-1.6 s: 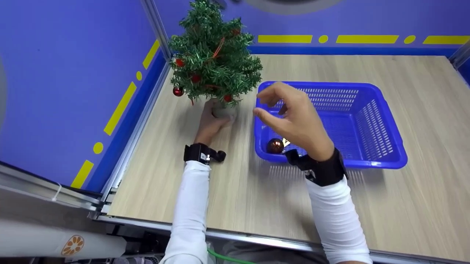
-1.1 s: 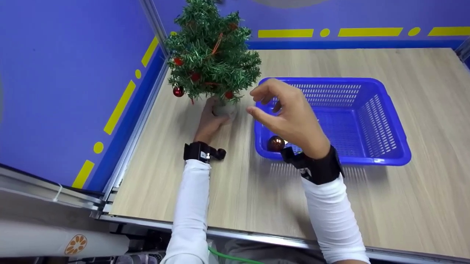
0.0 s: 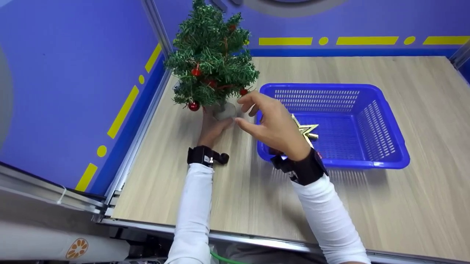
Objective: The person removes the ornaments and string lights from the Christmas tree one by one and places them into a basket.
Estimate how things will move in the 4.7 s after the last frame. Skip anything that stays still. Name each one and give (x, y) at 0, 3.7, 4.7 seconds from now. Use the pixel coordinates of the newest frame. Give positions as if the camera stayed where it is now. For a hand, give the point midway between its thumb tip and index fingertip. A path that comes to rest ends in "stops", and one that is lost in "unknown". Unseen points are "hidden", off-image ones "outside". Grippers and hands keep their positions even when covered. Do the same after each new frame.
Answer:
small red bauble: (194, 106) (219, 111) (213, 99)
right hand: (240, 116) (215, 117) (216, 102)

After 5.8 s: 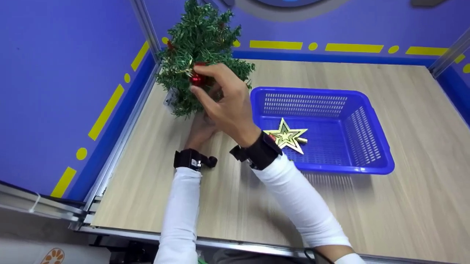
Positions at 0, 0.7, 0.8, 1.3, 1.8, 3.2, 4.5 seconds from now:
small green Christmas tree: (201, 54) (203, 62) stops
small red bauble: (197, 79) (265, 93) (274, 97) (278, 122) (294, 141) (291, 157) (291, 157)
right hand: (197, 82) (265, 98) (272, 100) (274, 126) (294, 148) (289, 120) (282, 124)

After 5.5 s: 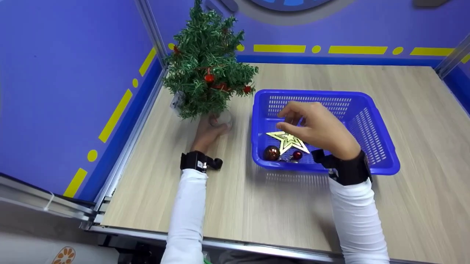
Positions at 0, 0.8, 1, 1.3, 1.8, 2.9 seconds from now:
right hand: (279, 127) (277, 129) (275, 129) (274, 130) (263, 139) (263, 132)

